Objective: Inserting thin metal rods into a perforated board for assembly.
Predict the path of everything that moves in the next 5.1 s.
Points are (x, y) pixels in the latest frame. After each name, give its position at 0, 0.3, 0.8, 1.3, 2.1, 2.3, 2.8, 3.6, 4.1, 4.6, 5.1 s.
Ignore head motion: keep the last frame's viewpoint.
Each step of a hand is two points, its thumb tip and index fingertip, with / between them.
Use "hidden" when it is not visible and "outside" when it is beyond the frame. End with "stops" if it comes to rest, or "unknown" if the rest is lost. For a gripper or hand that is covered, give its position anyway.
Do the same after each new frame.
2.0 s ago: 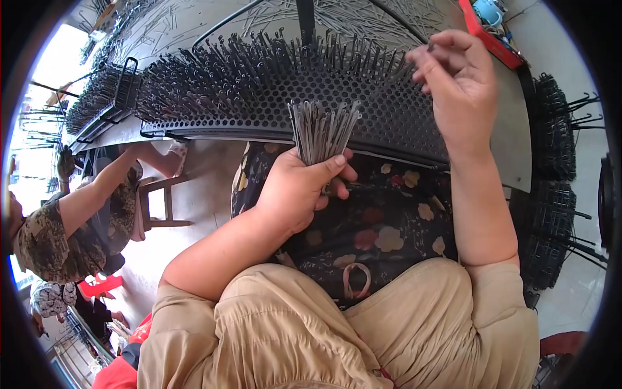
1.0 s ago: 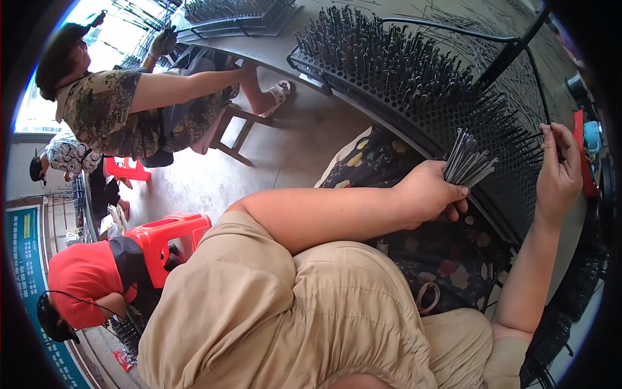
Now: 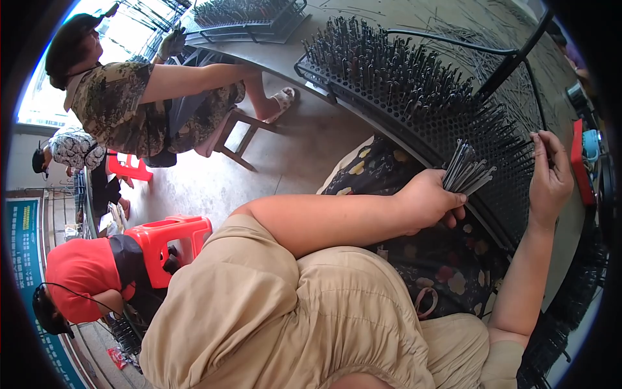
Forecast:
large bundle of thin metal rods: (464, 175) (461, 172) (463, 176) (480, 203) (462, 224) (467, 223) hidden hidden hidden (456, 245) (448, 245)
left hand: (463, 197)/(463, 197) (461, 195)/(460, 194) (464, 198)/(464, 200) (477, 227)/(479, 227) (466, 246)/(474, 245) (470, 245)/(477, 245) (469, 245)/(473, 246) (470, 241)/(474, 245) (471, 241)/(471, 245) (472, 241)/(472, 246) (475, 243)/(476, 248)
right hand: (540, 141)/(541, 128) (541, 136)/(542, 125) (534, 141)/(534, 134) (496, 187)/(498, 166) (461, 209)/(459, 212) (471, 206)/(470, 186) (454, 213)/(450, 193) stops

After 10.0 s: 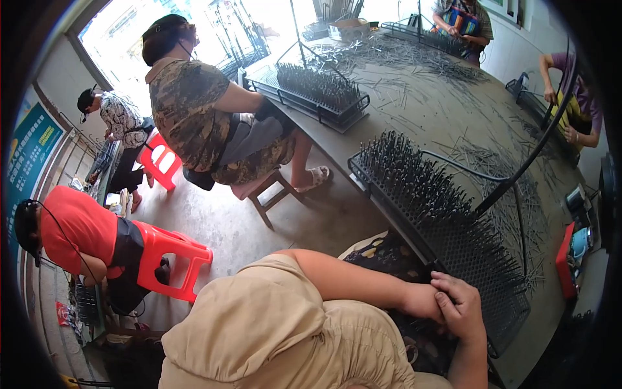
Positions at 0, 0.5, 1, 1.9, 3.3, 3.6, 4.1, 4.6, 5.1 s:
large bundle of thin metal rods: hidden hidden (450, 298) (440, 320) (460, 280) (480, 248) (490, 288) (470, 251) (459, 278)
left hand: (445, 322)/(450, 326) (444, 320)/(447, 322) (446, 320)/(449, 318) (434, 336)/(430, 346) (462, 296)/(457, 299) (490, 262)/(490, 261) (491, 290)/(497, 272) (478, 266)/(476, 267) (458, 297)/(456, 295)
right hand: (439, 295)/(438, 283) (441, 294)/(438, 276) (437, 300)/(440, 284) (473, 317)/(445, 299) (486, 298)/(508, 276) (506, 290)/(504, 262) (513, 274)/(484, 252) (495, 283)/(492, 264) (478, 284)/(479, 283)

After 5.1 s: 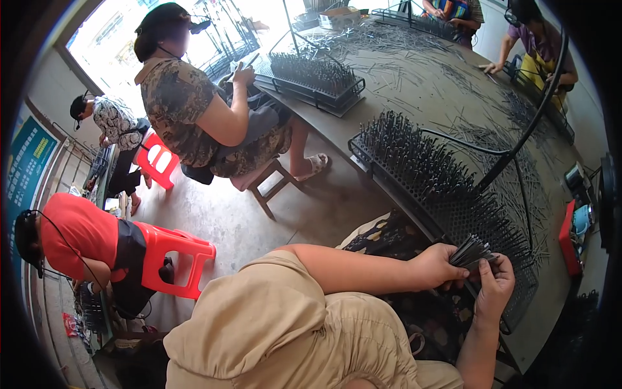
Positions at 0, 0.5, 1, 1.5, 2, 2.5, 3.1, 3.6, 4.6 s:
large bundle of thin metal rods: (466, 254) (464, 252) (465, 249) (464, 249) (465, 247) (464, 241) (463, 244) (465, 249) (451, 237)
small bunch of thin metal rods: hidden (484, 263) (485, 262) (484, 262) (484, 262) (484, 260) (482, 258) (485, 261) (477, 249)
left hand: (467, 273)/(465, 271) (467, 271)/(464, 268) (467, 270)/(466, 265) (468, 269)/(465, 266) (468, 268)/(465, 264) (467, 262)/(464, 258) (466, 262)/(464, 260) (467, 269)/(466, 264) (455, 261)/(454, 258)
right hand: (486, 259)/(487, 258) (492, 260)/(506, 242) (493, 259)/(501, 243) (492, 259)/(499, 245) (493, 258)/(499, 245) (495, 256)/(500, 245) (492, 258)/(495, 256) (498, 259)/(505, 250) (497, 251)/(502, 241)

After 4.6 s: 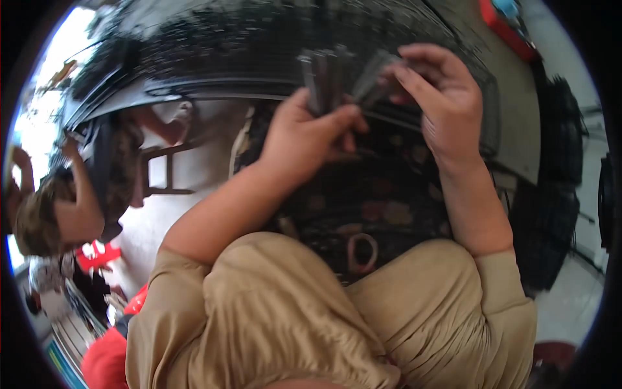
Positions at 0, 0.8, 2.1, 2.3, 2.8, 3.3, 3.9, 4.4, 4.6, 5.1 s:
large bundle of thin metal rods: (327, 86) (336, 104) (346, 95) (347, 90) (352, 88) (348, 91) (350, 92) (354, 94) (360, 102) (363, 102)
small bunch of thin metal rods: (374, 78) (436, 33) (392, 31) (393, 28) hidden hidden hidden hidden hidden hidden
small bunch of thin metal rods: hidden hidden hidden hidden hidden hidden hidden (388, 93) (396, 93) (401, 88)
left hand: (356, 111)/(353, 108) (357, 124)/(353, 125) (362, 115)/(356, 115) (360, 111)/(354, 111) (365, 110)/(358, 110) (360, 111)/(354, 110) (362, 112)/(356, 110) (371, 114)/(370, 114) (379, 121)/(379, 113) (377, 120)/(374, 116)
right hand: (410, 66)/(409, 49) (468, 25)/(470, 23) (416, 26)/(404, 8) (416, 31)/(405, 17) (409, 42)/(393, 10) (402, 44)/(383, 5) (401, 46)/(385, 12) (395, 93)/(390, 79) (400, 90)/(399, 82) (415, 73)/(417, 46)

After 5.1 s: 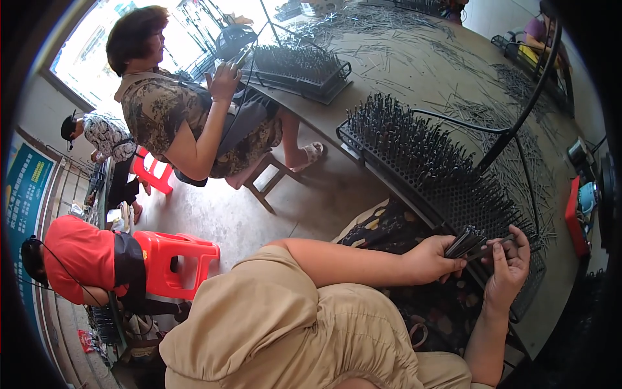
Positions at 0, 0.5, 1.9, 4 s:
large bundle of thin metal rods: (463, 246) (461, 238) (448, 239) (446, 232)
small bunch of thin metal rods: (489, 249) (487, 248) (530, 224) (520, 202)
left hand: (464, 262)/(463, 258) (462, 261)/(464, 255) (450, 260)/(450, 259) (448, 252)/(449, 252)
right hand: (501, 243)/(511, 225) (506, 241)/(508, 225) (540, 226)/(542, 224) (526, 209)/(528, 202)

